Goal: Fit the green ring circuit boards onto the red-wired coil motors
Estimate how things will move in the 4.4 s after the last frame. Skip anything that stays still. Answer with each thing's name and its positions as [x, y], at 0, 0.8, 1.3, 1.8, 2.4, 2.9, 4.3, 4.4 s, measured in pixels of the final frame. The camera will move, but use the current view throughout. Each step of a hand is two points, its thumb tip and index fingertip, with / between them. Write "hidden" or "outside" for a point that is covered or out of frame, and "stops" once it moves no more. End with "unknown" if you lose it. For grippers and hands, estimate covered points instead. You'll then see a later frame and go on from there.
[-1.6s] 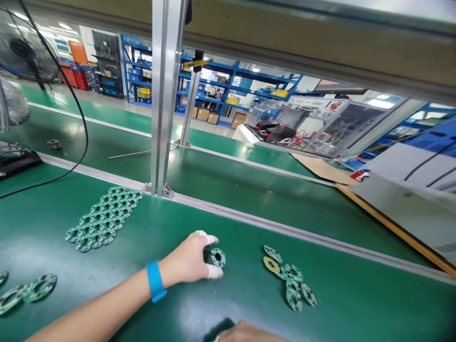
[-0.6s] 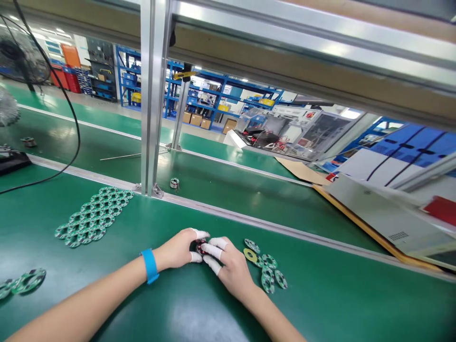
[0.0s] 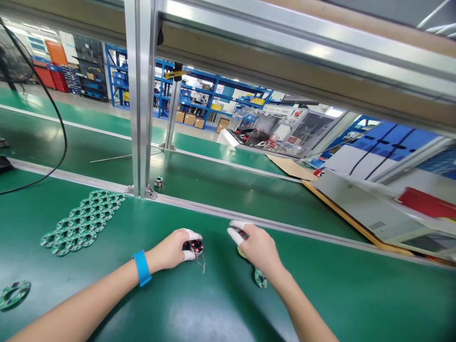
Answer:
green ring circuit board: [244, 234] [245, 225] [204, 235] [204, 254] [205, 240] [197, 245] stops
left hand: [196, 256]/[204, 241] [187, 240]/[201, 229] [198, 234]/[198, 243] [207, 240]/[197, 252] [202, 260]/[191, 248] [203, 255]/[188, 249] [202, 258]/[189, 249] [202, 259]/[189, 249]
right hand: [229, 235]/[227, 231] [241, 233]/[237, 223] [207, 243]/[204, 229] [203, 265]/[201, 242] [204, 246]/[202, 238] [199, 253]/[197, 239] stops

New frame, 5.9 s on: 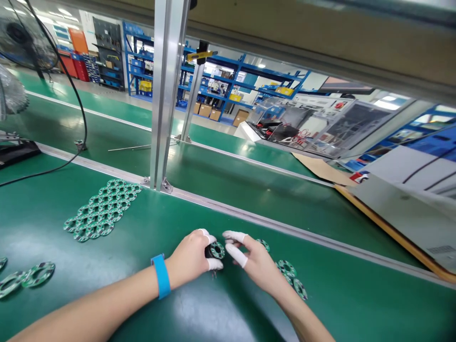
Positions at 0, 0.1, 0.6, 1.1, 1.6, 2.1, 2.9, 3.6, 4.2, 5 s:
red-wired coil motor: [213, 253] [213, 253] [212, 252] [214, 252] [213, 253] [222, 255] [221, 255] [212, 254] [213, 254] [219, 255]
left hand: [220, 267]/[216, 251] [218, 266]/[216, 252] [214, 261]/[216, 254] [215, 263]/[218, 255] [215, 264]/[218, 249] [216, 262]/[212, 269] [217, 266]/[216, 269] [217, 263]/[210, 255] [212, 263]/[211, 258] [215, 261]/[212, 268]
right hand: [226, 247]/[220, 240] [225, 255]/[217, 237] [217, 259]/[215, 244] [221, 258]/[217, 249] [219, 258]/[219, 249] [221, 262]/[218, 246] [221, 259]/[216, 243] [216, 261]/[212, 244] [216, 260]/[216, 249] [222, 264]/[216, 247]

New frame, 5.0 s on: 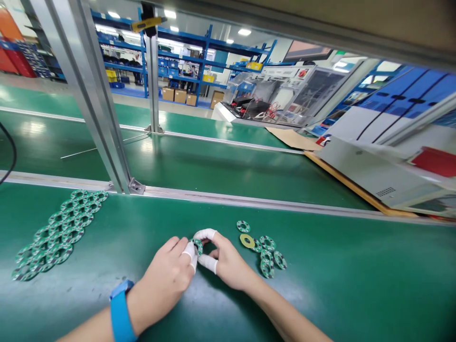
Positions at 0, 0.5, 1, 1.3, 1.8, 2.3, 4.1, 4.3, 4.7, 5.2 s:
red-wired coil motor: [198, 250] [197, 251] [191, 251] [194, 252] [196, 252] [197, 253] [166, 178] stops
green ring circuit board: [197, 246] [197, 247] [193, 249] [196, 250] [198, 249] [200, 251] [166, 172] stops
red-wired coil motor: hidden hidden hidden hidden hidden hidden [196, 255] [195, 245] [189, 242] [193, 243]
left hand: [192, 259]/[192, 266] [187, 253]/[195, 256] [200, 263]/[198, 246] [201, 262]/[196, 250] [205, 264]/[196, 246] [207, 268]/[198, 246] unknown
right hand: [202, 258]/[194, 242] [208, 242]/[204, 227] [199, 241]/[199, 245] [201, 241]/[200, 248] [202, 237]/[203, 242] [208, 238]/[220, 257] [199, 274]/[190, 250] [199, 258]/[192, 238] [194, 253]/[190, 252] [200, 267]/[204, 276]

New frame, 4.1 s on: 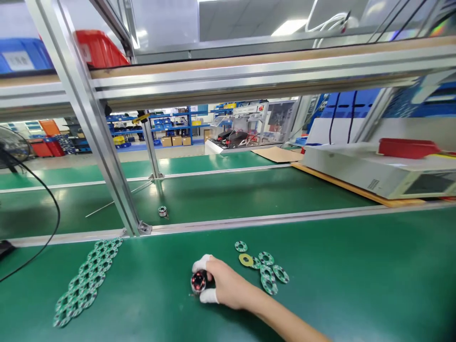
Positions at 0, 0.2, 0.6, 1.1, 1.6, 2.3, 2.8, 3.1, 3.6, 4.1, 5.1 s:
red-wired coil motor: [199, 281] [197, 272] [191, 270] [194, 269] [197, 272] [194, 273] [197, 276] stops
green ring circuit board: [241, 246] [241, 246] [241, 246] [241, 246] [239, 246] [200, 260] [201, 271] [202, 272] [202, 272] [204, 273] [204, 277]
right hand: [203, 299]/[192, 276] [202, 284]/[193, 264] [195, 278]/[192, 278] [199, 287]/[206, 299] [242, 240]/[245, 243] [200, 270]/[197, 253] [201, 278]/[197, 266] [203, 279]/[199, 269] [201, 276]/[197, 265] [204, 278]/[205, 279] [203, 282]/[206, 280]

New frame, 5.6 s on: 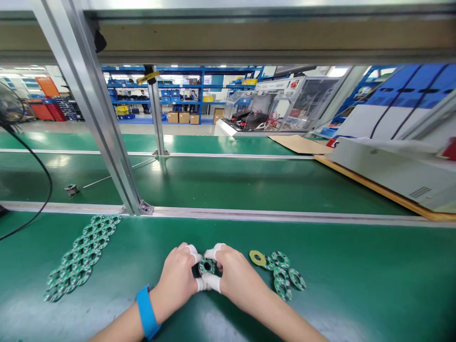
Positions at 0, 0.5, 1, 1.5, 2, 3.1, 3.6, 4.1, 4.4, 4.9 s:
red-wired coil motor: [204, 270] [202, 269] [203, 271] [204, 270] [204, 270] [211, 266] [203, 272] [190, 218] [170, 195] [95, 194]
green ring circuit board: [207, 267] [206, 266] [207, 267] [207, 268] [208, 267] [210, 262] [206, 267] [190, 214] [170, 192] [94, 191]
red-wired coil motor: hidden hidden hidden hidden hidden hidden hidden outside [215, 264] [207, 256]
left hand: [212, 277]/[199, 273] [215, 282]/[201, 271] [215, 283]/[202, 274] [214, 277]/[200, 274] [215, 279]/[200, 274] [208, 290]/[210, 287] [192, 257]/[204, 247] [199, 222]/[199, 220] [181, 192]/[177, 184] [210, 270]/[218, 249]
right hand: [205, 278]/[208, 274] [211, 276]/[201, 255] [208, 277]/[202, 268] [208, 275]/[201, 265] [208, 275]/[203, 267] [211, 276]/[200, 260] unknown

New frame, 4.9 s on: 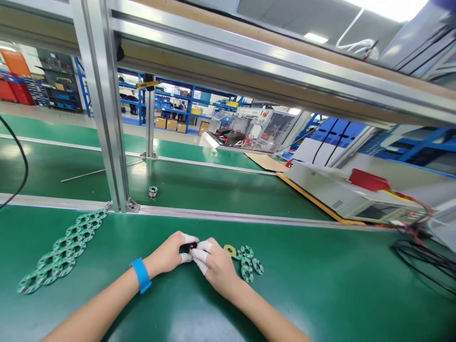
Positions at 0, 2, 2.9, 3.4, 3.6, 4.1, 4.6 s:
green ring circuit board with yellow back: [230, 251] [209, 233] [196, 248] stops
left hand: [192, 259]/[200, 241] [191, 253]/[186, 238] [197, 255]/[187, 252] stops
right hand: [198, 253]/[188, 253] [201, 241]/[207, 236] [196, 257]/[194, 244] [197, 253]/[197, 247] [197, 254]/[195, 243] [198, 253]/[197, 247] [199, 253]/[194, 240]

